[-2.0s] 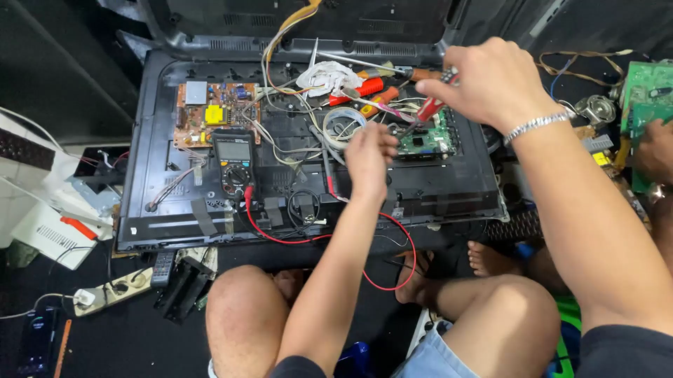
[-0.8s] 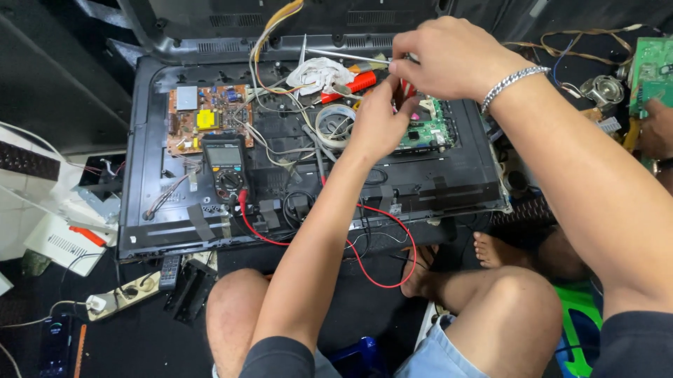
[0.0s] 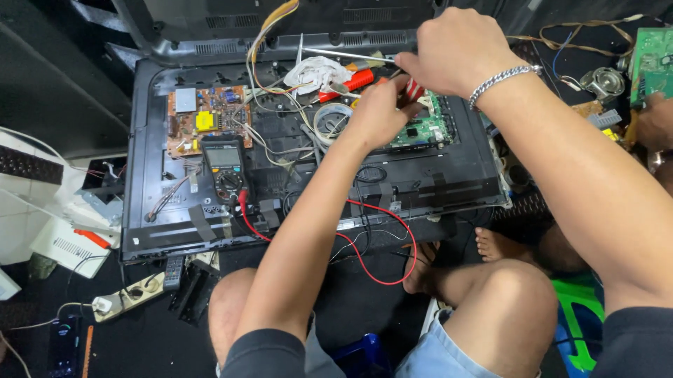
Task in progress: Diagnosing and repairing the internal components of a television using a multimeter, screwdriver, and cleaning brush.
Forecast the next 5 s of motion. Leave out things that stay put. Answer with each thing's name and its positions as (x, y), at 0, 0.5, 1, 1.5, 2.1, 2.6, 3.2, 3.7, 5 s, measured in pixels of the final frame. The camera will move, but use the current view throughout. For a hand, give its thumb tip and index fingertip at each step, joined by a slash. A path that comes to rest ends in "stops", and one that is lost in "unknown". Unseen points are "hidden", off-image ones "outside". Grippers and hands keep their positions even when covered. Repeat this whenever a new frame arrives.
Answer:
red and white screwdriver handle: (416, 84) (420, 84) (402, 96) (494, 32) (431, 81) (427, 91) (446, 95) (455, 97) (444, 97)
metal screwdriver shaft: hidden (403, 117) (403, 90) (403, 50) (345, 47) (350, 73) (399, 122) (411, 126) (404, 123)
left hand: (415, 111)/(412, 93) (399, 125)/(399, 124) (398, 127)/(397, 124) (381, 77)/(386, 76) (328, 36)/(335, 26) (337, 65)/(347, 60) (396, 118)/(409, 127) (404, 126)/(408, 146) (395, 131)/(396, 128)
right hand: (405, 54)/(440, 52) (410, 56)/(443, 53) (397, 91)/(403, 73) (507, 34)/(527, 22) (435, 87)/(436, 70) (428, 100)/(434, 78) (443, 88)/(462, 66) (452, 89)/(468, 80) (439, 93)/(454, 77)

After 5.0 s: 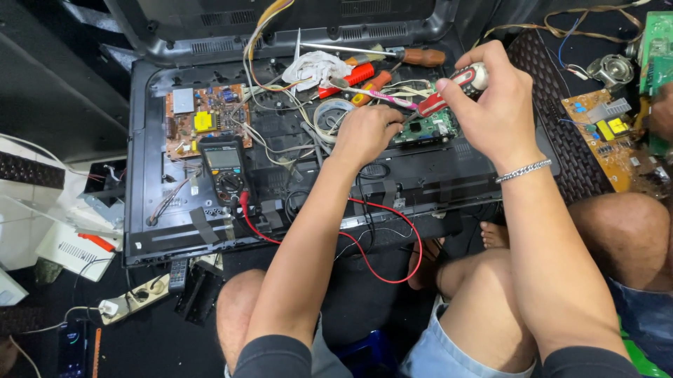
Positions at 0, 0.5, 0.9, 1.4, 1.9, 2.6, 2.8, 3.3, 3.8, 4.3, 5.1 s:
red and white screwdriver handle: (451, 90) (450, 88) (450, 82) (444, 84) (438, 82) (439, 83) (442, 86) (439, 90) stops
right hand: (446, 87)/(462, 68) (445, 89)/(464, 73) (447, 81)/(469, 68) (441, 85)/(462, 74) (436, 87)/(448, 65) (437, 79)/(461, 67) (437, 84)/(467, 75) (435, 91)/(462, 78) (435, 90)/(461, 76) (434, 84)/(462, 74) (431, 89)/(461, 82)

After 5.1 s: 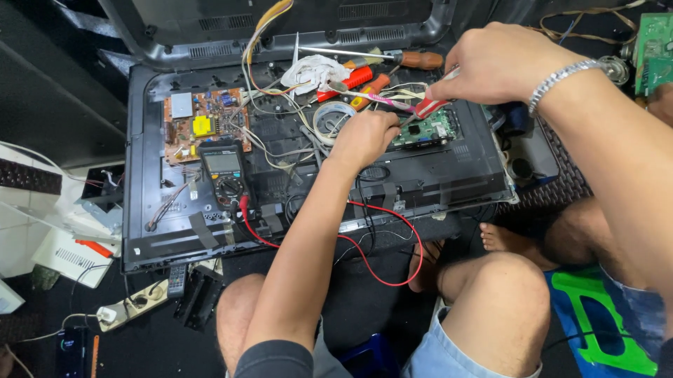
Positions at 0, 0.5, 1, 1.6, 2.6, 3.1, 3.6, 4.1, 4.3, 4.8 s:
red and white screwdriver handle: (439, 94) (427, 89) (426, 88) (431, 93) (425, 99) (422, 96) (426, 91) (519, 75) (482, 101) (513, 74)
metal screwdriver shaft: (407, 123) (404, 118) (405, 117) (408, 120) (405, 120) (403, 122) (405, 119) (432, 90) (392, 95) (358, 71)
left hand: (395, 130)/(392, 130) (395, 130)/(391, 129) (395, 130)/(390, 129) (397, 131)/(395, 129) (395, 132)/(390, 133) (394, 132)/(389, 132) (396, 130)/(393, 129) (410, 102)/(407, 94) (379, 106)/(378, 93) (348, 95)/(347, 92)
right hand: (434, 94)/(463, 86) (422, 89)/(455, 73) (420, 104)/(439, 71) (430, 105)/(468, 91) (424, 115)/(456, 97) (420, 112)/(431, 81) (422, 107)/(441, 74) (511, 88)/(515, 73) (481, 80)/(473, 83) (523, 60)/(526, 64)

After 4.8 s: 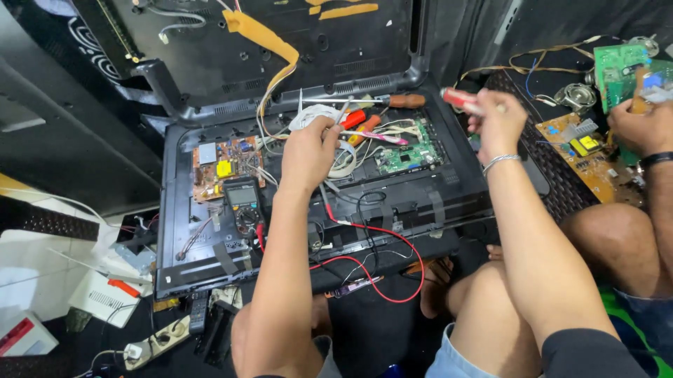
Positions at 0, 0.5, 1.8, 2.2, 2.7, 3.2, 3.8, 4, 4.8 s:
red and white screwdriver handle: (470, 104) (441, 123) hidden (440, 124) stops
metal screwdriver shaft: (342, 113) (365, 118) (411, 127) (410, 145) (407, 152) (418, 158) (414, 155) (410, 154) (397, 155)
left hand: (336, 132)/(336, 131) (364, 137)/(361, 136) (389, 153)/(386, 146) (385, 168)/(377, 166) (381, 162)/(374, 165) stops
right hand: (482, 92)/(486, 95) (439, 129)/(446, 120) (411, 122)/(407, 123) (414, 144)/(412, 147) (416, 145)/(411, 144) (415, 160)/(408, 158) (410, 156)/(405, 157) (405, 156)/(400, 156) (404, 154)/(400, 160)

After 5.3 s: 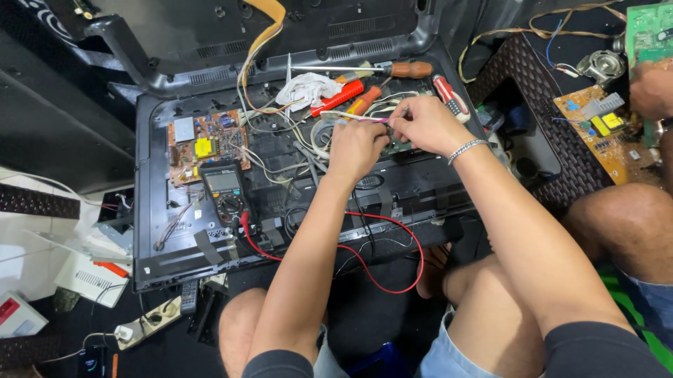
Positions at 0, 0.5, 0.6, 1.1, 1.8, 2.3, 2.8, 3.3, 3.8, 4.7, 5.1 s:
red and white screwdriver handle: (450, 99) (450, 99) (450, 99) (450, 99) (450, 99) (450, 99) (450, 99) (450, 99) (456, 92) (359, 94) (369, 103)
metal screwdriver shaft: (391, 128) hidden hidden hidden (400, 129) (397, 134) (411, 120) (460, 77) (454, 65) (435, 34) (447, 39)
pink and white toothbrush: (360, 118) (362, 117) (362, 117) (361, 118) (369, 120) (367, 117) (374, 118) (390, 124) stops
left hand: (382, 138)/(382, 136) (386, 138)/(383, 138) (387, 139)/(384, 138) (380, 145)/(379, 142) (375, 132)/(374, 124) (366, 148)/(366, 125) (366, 145)/(365, 120) (361, 128)/(355, 109) (364, 126)/(359, 107) (375, 97)/(370, 70) (380, 106)/(380, 78)
right hand: (398, 125)/(394, 130) (395, 112)/(412, 128) (394, 116)/(411, 128) (403, 123)/(411, 123) (402, 136)/(401, 135) (397, 140)/(394, 138) (402, 129)/(400, 130) (468, 86)/(464, 77) (453, 103)/(454, 82) (425, 58)/(425, 33) (426, 56)/(427, 39)

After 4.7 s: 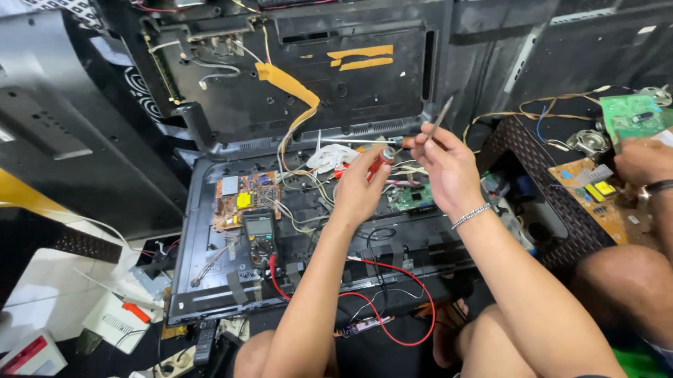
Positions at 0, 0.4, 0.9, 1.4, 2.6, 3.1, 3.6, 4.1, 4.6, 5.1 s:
red and white screwdriver handle: (376, 164) (383, 170) (383, 178) (383, 184) (376, 185) (372, 185) (300, 185) (295, 198) (291, 210) (286, 222)
metal screwdriver shaft: (432, 126) (440, 130) (420, 138) (428, 143) (411, 182) (418, 166) (296, 151) (299, 164) (297, 162) (291, 172)
orange-handled cleaning brush: (370, 149) (370, 149) (370, 149) (370, 149) (370, 149) (370, 149) (370, 149) (360, 150) (354, 146) (380, 136)
left hand: (389, 168)/(385, 149) (393, 175)/(393, 155) (394, 183)/(392, 164) (394, 191)/(397, 177) (384, 194)/(391, 174) (387, 193)/(389, 174) (308, 175)/(298, 169) (312, 200)/(297, 183) (307, 196)/(292, 180) (333, 197)/(317, 179)
right hand: (426, 142)/(425, 125) (425, 141)/(426, 129) (405, 157)/(400, 143) (417, 140)/(408, 147) (418, 181)/(416, 182) (445, 131)/(444, 117) (416, 165)/(419, 158) (374, 158)/(361, 154) (353, 160)/(354, 157) (395, 142)/(407, 143)

